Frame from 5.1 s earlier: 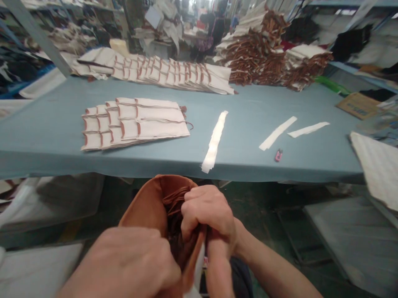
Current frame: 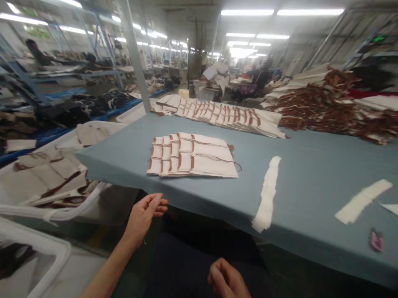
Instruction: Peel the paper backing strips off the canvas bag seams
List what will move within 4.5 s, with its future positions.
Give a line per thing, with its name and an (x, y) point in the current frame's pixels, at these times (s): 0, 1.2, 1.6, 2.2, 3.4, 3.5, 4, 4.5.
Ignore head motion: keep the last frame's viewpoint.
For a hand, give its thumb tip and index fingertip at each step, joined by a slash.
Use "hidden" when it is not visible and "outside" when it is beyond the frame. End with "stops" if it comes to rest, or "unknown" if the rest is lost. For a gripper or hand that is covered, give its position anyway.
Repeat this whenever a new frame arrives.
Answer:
cream canvas bag with brown lining: (213, 162) (224, 133) (313, 175) outside outside outside outside (236, 289)
left hand: (158, 196)/(160, 197) (187, 171)/(185, 165) (191, 168)/(187, 162) (191, 265)/(206, 263) outside outside (249, 296)/outside outside
right hand: (208, 265)/(209, 282) (252, 119)/(248, 121) (332, 99)/(303, 125) (331, 290)/(306, 290) outside outside (250, 297)/outside outside

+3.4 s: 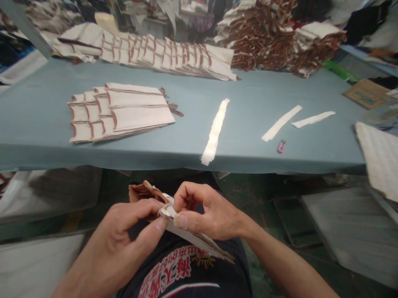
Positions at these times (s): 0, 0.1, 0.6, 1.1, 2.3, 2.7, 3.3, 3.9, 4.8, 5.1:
cream canvas bag with brown lining: (174, 217) (177, 215) (170, 213) (165, 209) (166, 217) (174, 216) (164, 218) (181, 237) (183, 240) (187, 238)
left hand: (165, 216)/(170, 223) (167, 214)/(174, 223) (166, 208)/(176, 226) (167, 214)/(171, 228) (169, 218)/(175, 235) (187, 236)/(185, 246) (180, 240)/(188, 253) (169, 246)/(175, 262) (176, 236)/(172, 261) (178, 229)/(179, 253)
right hand: (160, 238)/(180, 216) (160, 231)/(182, 214) (169, 209)/(183, 213) (172, 216)/(178, 220) (186, 238)/(182, 227) (178, 238)/(194, 233) (189, 235)/(191, 227) (175, 243)/(175, 245) (179, 226)/(180, 229) (178, 222)/(181, 225)

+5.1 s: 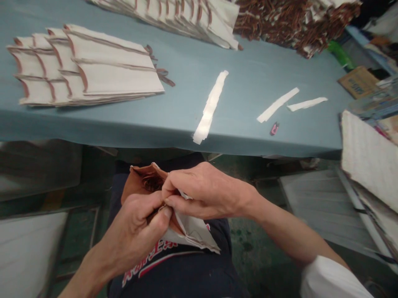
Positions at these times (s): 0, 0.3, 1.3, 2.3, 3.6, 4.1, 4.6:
cream canvas bag with brown lining: (174, 214) (172, 209) (183, 169) (193, 160) (190, 167) (187, 170) (194, 155)
white paper strip: hidden (210, 106) (210, 106) (212, 101) (212, 101) (212, 105) (211, 97)
left hand: (164, 206)/(165, 228) (159, 202)/(154, 229) (179, 152)/(176, 164) (194, 134)/(191, 145) (200, 127)/(201, 133) (197, 132)/(198, 132) (202, 119)/(200, 130)
right hand: (164, 199)/(168, 202) (166, 197)/(170, 191) (201, 138)/(195, 131) (207, 126)/(204, 132) (207, 118)/(203, 123) (225, 85)/(226, 91) (231, 65)/(231, 71)

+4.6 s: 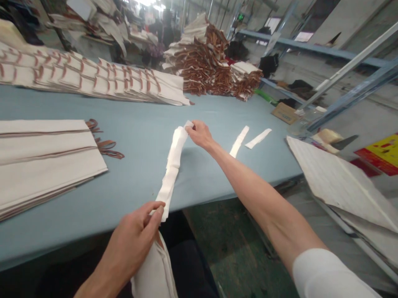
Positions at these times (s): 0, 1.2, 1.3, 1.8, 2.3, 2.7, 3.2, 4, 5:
cream canvas bag with brown lining: (154, 269) (158, 245) (158, 244) (156, 280) outside outside hidden hidden outside
white paper strip: (176, 153) (201, 89) (202, 81) (137, 121) (90, 279) outside hidden hidden hidden
left hand: (160, 205)/(165, 208) (164, 194)/(170, 181) (165, 192)/(168, 177) (148, 206)/(150, 218) outside/(117, 224) outside unknown
right hand: (187, 127)/(188, 132) (203, 82)/(204, 90) (203, 73)/(203, 84) (80, 88)/(118, 125) unknown

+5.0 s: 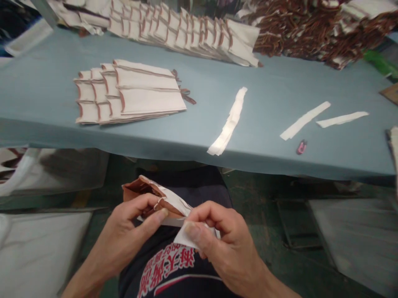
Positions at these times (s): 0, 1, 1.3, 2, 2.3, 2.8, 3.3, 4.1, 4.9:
cream canvas bag with brown lining: (163, 209) (170, 214) (171, 213) (171, 204) (164, 201) (160, 204) (166, 212) (168, 219) (183, 234)
white paper strip: (188, 234) (182, 201) (183, 199) (185, 199) (185, 200) (183, 203) (181, 207) (186, 228) (182, 268)
left hand: (167, 209)/(167, 218) (167, 199)/(178, 195) (172, 201)/(175, 197) unknown
right hand: (180, 223)/(185, 236) (176, 194)/(182, 200) (176, 192)/(181, 199) (173, 195)/(181, 200) (172, 197)/(182, 200) (175, 193)/(184, 202) (168, 207)/(181, 209) (226, 224)/(227, 210) (144, 248)/(185, 219)

